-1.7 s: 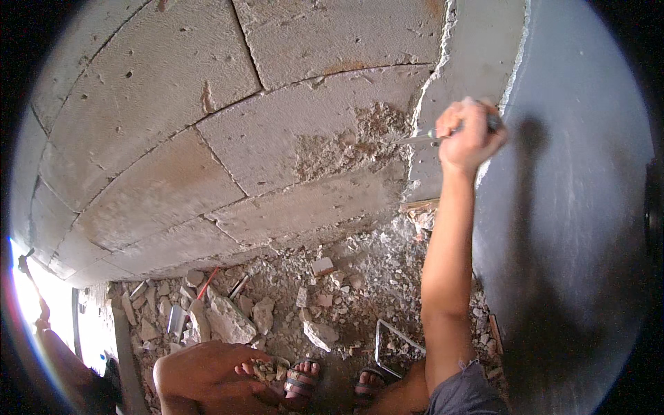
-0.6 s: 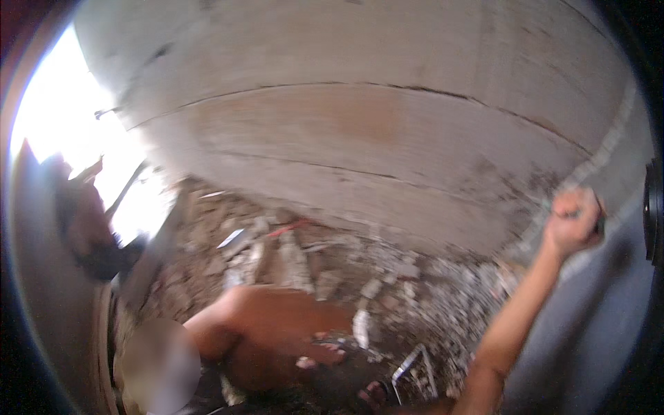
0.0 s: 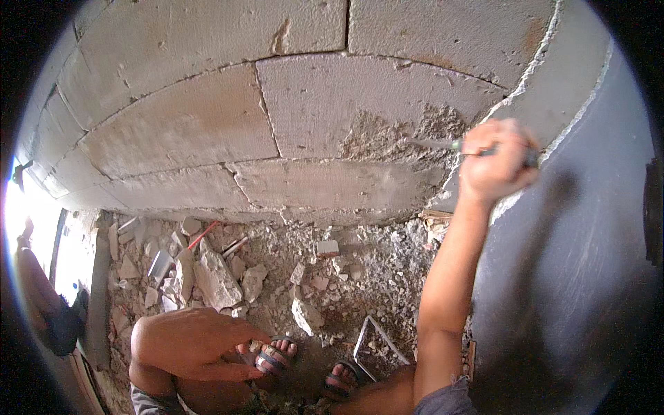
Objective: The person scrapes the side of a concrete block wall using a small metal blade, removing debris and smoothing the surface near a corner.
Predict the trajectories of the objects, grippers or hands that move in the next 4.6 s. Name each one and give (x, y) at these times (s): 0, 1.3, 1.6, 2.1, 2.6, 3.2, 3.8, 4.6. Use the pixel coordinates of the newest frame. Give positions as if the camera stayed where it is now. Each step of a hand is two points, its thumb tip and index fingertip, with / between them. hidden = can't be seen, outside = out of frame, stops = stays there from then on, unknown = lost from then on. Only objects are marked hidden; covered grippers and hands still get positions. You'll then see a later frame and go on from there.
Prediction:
metal scraper with gray-green handle: (463, 147) (433, 141) (459, 134) (447, 136) (438, 144) (458, 147) (487, 152) (458, 147)
right hand: (507, 121)/(495, 148) (450, 105)/(447, 122) (497, 99)/(489, 125) (489, 103)/(483, 130) (465, 109)/(461, 129) (502, 120)/(494, 145) (519, 138)/(513, 159) (516, 124)/(503, 148)

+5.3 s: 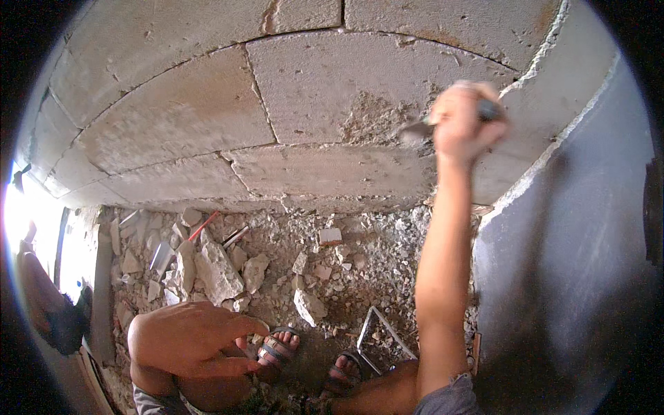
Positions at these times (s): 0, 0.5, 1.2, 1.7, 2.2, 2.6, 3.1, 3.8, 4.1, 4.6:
metal scraper with gray-green handle: (437, 123) (443, 119) (463, 131) (455, 127) (425, 126) (444, 132) (412, 133) (420, 132) (422, 125) (421, 110)
left hand: (255, 370)/(262, 337) (254, 369)/(262, 336) (299, 389)/(319, 357) unknown
right hand: (472, 84)/(467, 113) (488, 89)/(481, 115) (507, 105)/(490, 132) (478, 106)/(473, 126) (453, 88)/(448, 112) (486, 110)/(471, 131) (431, 102)/(431, 122) (450, 104)/(446, 121) (450, 92)/(449, 116) (469, 77)/(464, 109)

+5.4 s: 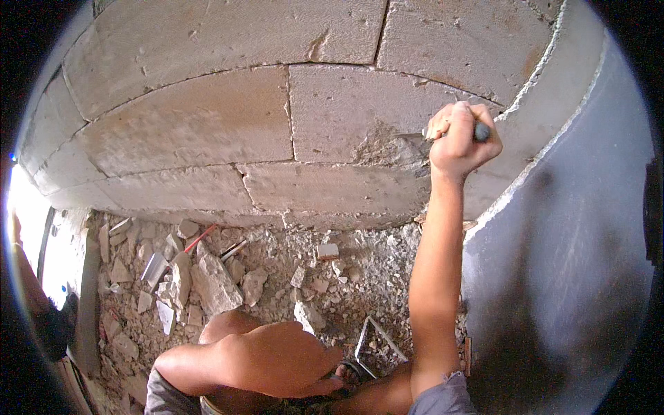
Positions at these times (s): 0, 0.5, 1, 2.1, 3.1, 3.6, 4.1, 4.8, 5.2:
metal scraper with gray-green handle: (433, 133) (436, 136) (438, 137) (444, 133) (442, 136) (445, 134) (451, 134) (430, 137) (473, 136)
right hand: (470, 108)/(462, 129) (460, 107)/(456, 127) (466, 107)/(461, 129) (493, 110)/(481, 129) (487, 111)/(479, 132) (485, 108)/(482, 130) (503, 110)/(492, 136) (454, 105)/(452, 123) (498, 111)/(491, 133)

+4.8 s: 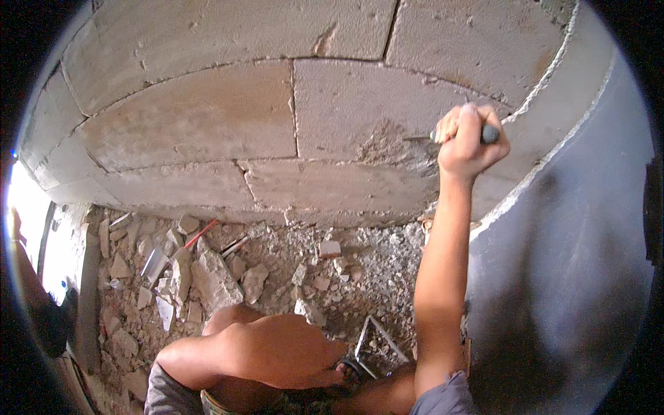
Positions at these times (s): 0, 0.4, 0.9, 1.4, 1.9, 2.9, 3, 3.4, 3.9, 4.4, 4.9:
metal scraper with gray-green handle: (440, 137) (485, 139) (476, 133) (440, 146) (419, 141) (438, 138) (395, 125) (422, 139) (403, 152) (391, 146) (396, 144)
left hand: (341, 378)/(325, 359) (336, 379)/(323, 356) (332, 381)/(311, 359) (328, 379)/(306, 359) (323, 388)/(307, 362) (332, 380)/(319, 356) (330, 380)/(316, 357) (327, 379)/(311, 356) (321, 375)/(306, 351) stops
right hand: (465, 105)/(463, 124) (511, 114)/(503, 136) (521, 111)/(508, 132) (478, 119)/(467, 140) (451, 109)/(453, 142) (472, 107)/(467, 135) (424, 105)/(423, 125) (440, 112)/(435, 135) (420, 126)/(423, 153) (408, 119)/(407, 140) (417, 110)/(415, 136)

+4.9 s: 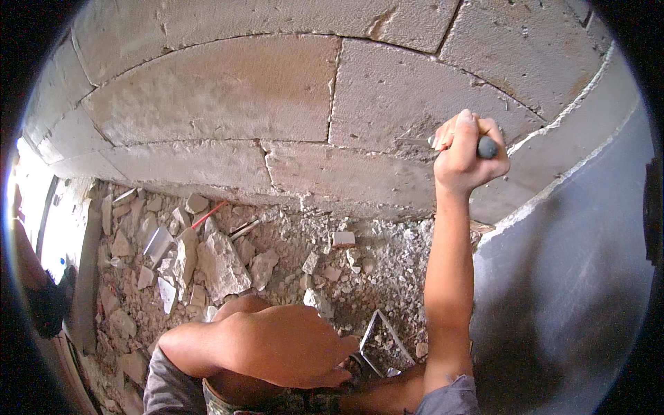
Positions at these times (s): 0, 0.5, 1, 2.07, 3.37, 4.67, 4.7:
metal scraper with gray-green handle: (438, 142) (463, 145) (473, 140) (585, 185) (561, 139) (544, 147) (546, 149)
left hand: (343, 375)/(332, 346) (344, 380)/(334, 349) (345, 382)/(332, 355) (334, 377)/(312, 359) unknown
right hand: (463, 111)/(458, 136) (495, 118)/(487, 145) (511, 119)/(500, 144) (632, 185)/(613, 195) (592, 117)/(584, 133) (571, 126)/(564, 140) (573, 129)/(564, 143)

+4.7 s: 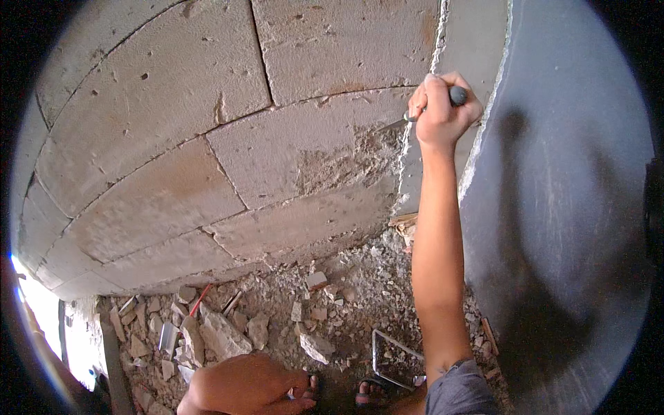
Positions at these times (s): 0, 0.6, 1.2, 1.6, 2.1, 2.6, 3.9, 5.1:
metal scraper with gray-green handle: (414, 114) (432, 119) (400, 124) (392, 128) (393, 127) (393, 127) (400, 133) (401, 129)
right hand: (432, 76)/(431, 95) (443, 84)/(439, 99) (417, 87)/(419, 104) (408, 92)/(411, 109) (405, 91)/(408, 108) (404, 91)/(406, 108) (416, 91)/(415, 108) (417, 91)/(418, 106)

